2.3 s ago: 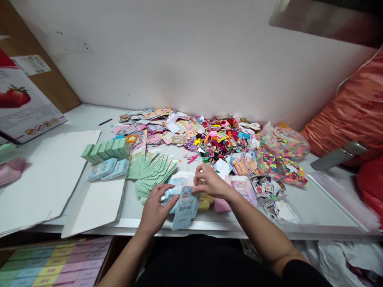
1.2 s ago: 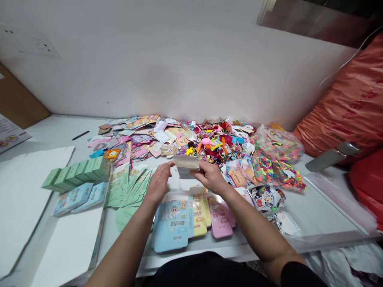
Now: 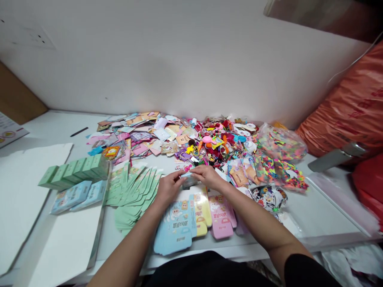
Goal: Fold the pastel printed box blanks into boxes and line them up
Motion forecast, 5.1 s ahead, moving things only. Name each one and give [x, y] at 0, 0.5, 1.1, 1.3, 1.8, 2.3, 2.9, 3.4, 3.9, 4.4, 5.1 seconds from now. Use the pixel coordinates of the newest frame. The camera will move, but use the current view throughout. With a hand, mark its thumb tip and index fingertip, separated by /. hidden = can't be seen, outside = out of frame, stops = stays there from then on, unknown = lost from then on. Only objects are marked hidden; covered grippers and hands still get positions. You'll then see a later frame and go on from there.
light blue printed box: [188, 179] [191, 180] [190, 173] [185, 166] [203, 184] [202, 179] [208, 177] [208, 176] [217, 183] stops
pale blue card packet: [220, 176] [220, 176] [220, 176] [220, 176] [223, 170] [227, 162] [229, 162] [224, 171] hidden hidden hidden
left hand: [186, 177]/[186, 172] [188, 181]/[191, 178] [183, 169]/[185, 163] [175, 156]/[175, 157] [210, 195]/[200, 169] [207, 187]/[200, 164] [212, 184]/[204, 164] [212, 184]/[207, 163] [219, 191]/[222, 171] [220, 190]/[215, 168] [219, 190]/[214, 169]
right hand: [191, 175]/[187, 173] [194, 177]/[190, 176] [192, 178]/[195, 158] [190, 186]/[192, 162] [215, 170]/[210, 179] [231, 162]/[231, 152] [242, 162]/[239, 162] [238, 172]/[238, 171] [224, 186]/[216, 184] [275, 197]/[269, 195] [273, 200]/[267, 198]

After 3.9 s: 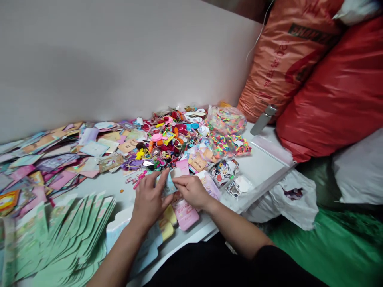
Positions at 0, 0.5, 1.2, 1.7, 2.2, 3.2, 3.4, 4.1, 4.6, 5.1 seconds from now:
light blue printed box: [168, 183] [169, 183] [168, 184] [170, 182] [173, 182] [154, 182] [157, 184] [102, 202] [97, 205] [105, 202]
small cartoon sticker: hidden hidden [223, 169] [182, 165] hidden hidden hidden hidden hidden hidden
left hand: [173, 191]/[169, 170] [173, 189]/[163, 169] [172, 190]/[162, 170] [175, 188]/[166, 170] [174, 189]/[170, 171] [161, 187]/[149, 170] [160, 191]/[148, 174] [117, 200]/[92, 192] [113, 202]/[90, 193] [118, 200]/[98, 190]
right hand: [174, 184]/[166, 185] [229, 170]/[224, 170] [227, 174]/[223, 174] [192, 169]/[190, 171] [177, 179]/[171, 181] unknown

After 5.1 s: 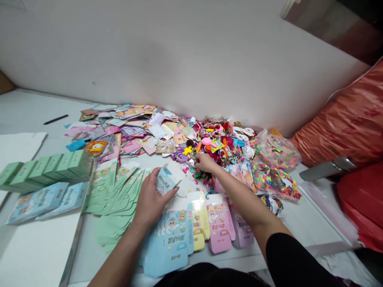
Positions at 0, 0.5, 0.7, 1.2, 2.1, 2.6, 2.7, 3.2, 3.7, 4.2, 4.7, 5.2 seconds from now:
light blue printed box: [166, 182] [179, 180] [176, 181] [173, 176] [190, 177] [189, 177] [189, 177] [189, 174] [193, 167] [195, 183] stops
small keychain trinket: [193, 162] [187, 163] [183, 169] hidden hidden hidden hidden hidden hidden hidden hidden hidden
left hand: [176, 186]/[163, 168] [187, 182]/[172, 167] [185, 183]/[170, 168] [185, 180]/[166, 166] [184, 176]/[184, 172] [184, 174]/[185, 170] [183, 173]/[184, 170] [180, 179]/[184, 175] [184, 165]/[182, 159] [184, 171]/[183, 166] [185, 175]/[184, 169] [183, 177]/[184, 170]
right hand: [198, 166]/[196, 164] [188, 164]/[186, 162] [185, 174]/[180, 172] [186, 174]/[187, 166] [194, 175]/[187, 172] [189, 175]/[184, 173] [189, 174]/[183, 172] [190, 178]/[185, 171] [184, 179]/[196, 153] [190, 193]/[193, 163] stops

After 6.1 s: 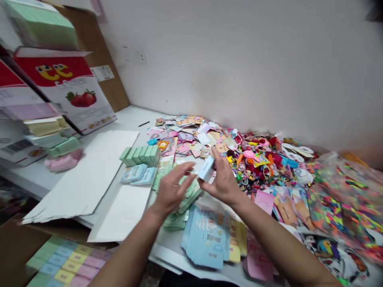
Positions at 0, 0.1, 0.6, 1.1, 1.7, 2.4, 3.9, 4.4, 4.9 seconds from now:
light blue printed box: [206, 168] [203, 165] [163, 168] [134, 170] [132, 168] [136, 168] stops
light blue printed box: [209, 238] [209, 238] [209, 238] hidden hidden [209, 238] [227, 220] [238, 180] [228, 182]
light blue printed box: [133, 173] [133, 173] [128, 167] [118, 170] [115, 168] [122, 167] stops
light blue printed box: [147, 176] [145, 175] [131, 169] [123, 170] [122, 168] [127, 167] stops
left hand: [192, 175]/[192, 164] [169, 172]/[163, 162] [133, 172]/[125, 166] [125, 175]/[116, 167] [128, 178]/[119, 166] [169, 209]/[168, 199] [239, 212]/[237, 205] [236, 173]/[237, 176] [232, 178]/[230, 177]
right hand: [203, 179]/[213, 149] [196, 176]/[202, 147] [154, 182]/[157, 157] [130, 181]/[138, 165] [132, 184]/[134, 175] [209, 226]/[211, 196] [264, 219]/[262, 196] [247, 187]/[243, 183] [238, 179]/[236, 182]

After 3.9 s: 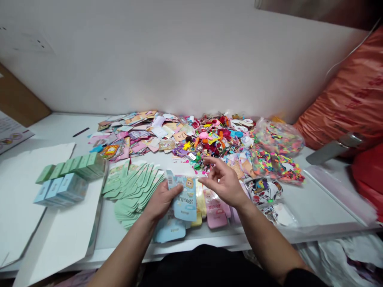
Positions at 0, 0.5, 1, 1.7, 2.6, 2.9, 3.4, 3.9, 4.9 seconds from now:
light blue printed box: [184, 198] [190, 162] [186, 166] [192, 169] [195, 169] [190, 156] [202, 173] [198, 174] [210, 180]
left hand: [185, 186]/[188, 182] [181, 156]/[186, 158] [185, 161]/[185, 161] [188, 167]/[188, 165] [190, 169]/[193, 167] [182, 149]/[180, 147] [200, 168]/[194, 159] [205, 180]/[199, 158] [216, 187]/[215, 166]
right hand: [198, 184]/[197, 167] [194, 164]/[192, 162] [191, 161]/[191, 164] [196, 166]/[192, 165] [202, 170]/[195, 164] [194, 176]/[193, 159] [213, 170]/[209, 170] [222, 174]/[221, 164] [220, 182]/[214, 179]

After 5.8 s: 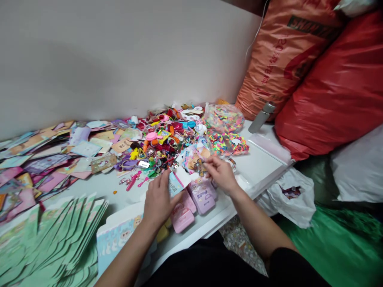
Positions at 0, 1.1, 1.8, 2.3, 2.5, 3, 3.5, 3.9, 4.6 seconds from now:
light blue printed box: [175, 183] [156, 177] [155, 186] [113, 192] [107, 192] [115, 192] [123, 187] [108, 192] [135, 181]
pink card packet: hidden [159, 171] [135, 179] [115, 186] [110, 185] [117, 185] [114, 184] [111, 182] [136, 175]
small keychain trinket: hidden hidden hidden hidden hidden [163, 154] [113, 173] hidden hidden
left hand: [182, 189]/[170, 171] [166, 179]/[151, 166] [158, 194]/[153, 177] [126, 191]/[106, 182] [121, 191]/[101, 184] [127, 190]/[109, 182] [136, 185]/[112, 179] [121, 191]/[97, 184] [125, 180]/[133, 178]
right hand: [206, 164]/[204, 165] [214, 144]/[214, 144] [161, 188]/[154, 194] [157, 159]/[158, 160] [156, 139]/[157, 142] [162, 156]/[166, 155] [111, 178]/[120, 175] [114, 189]/[112, 187] [143, 179]/[142, 176]

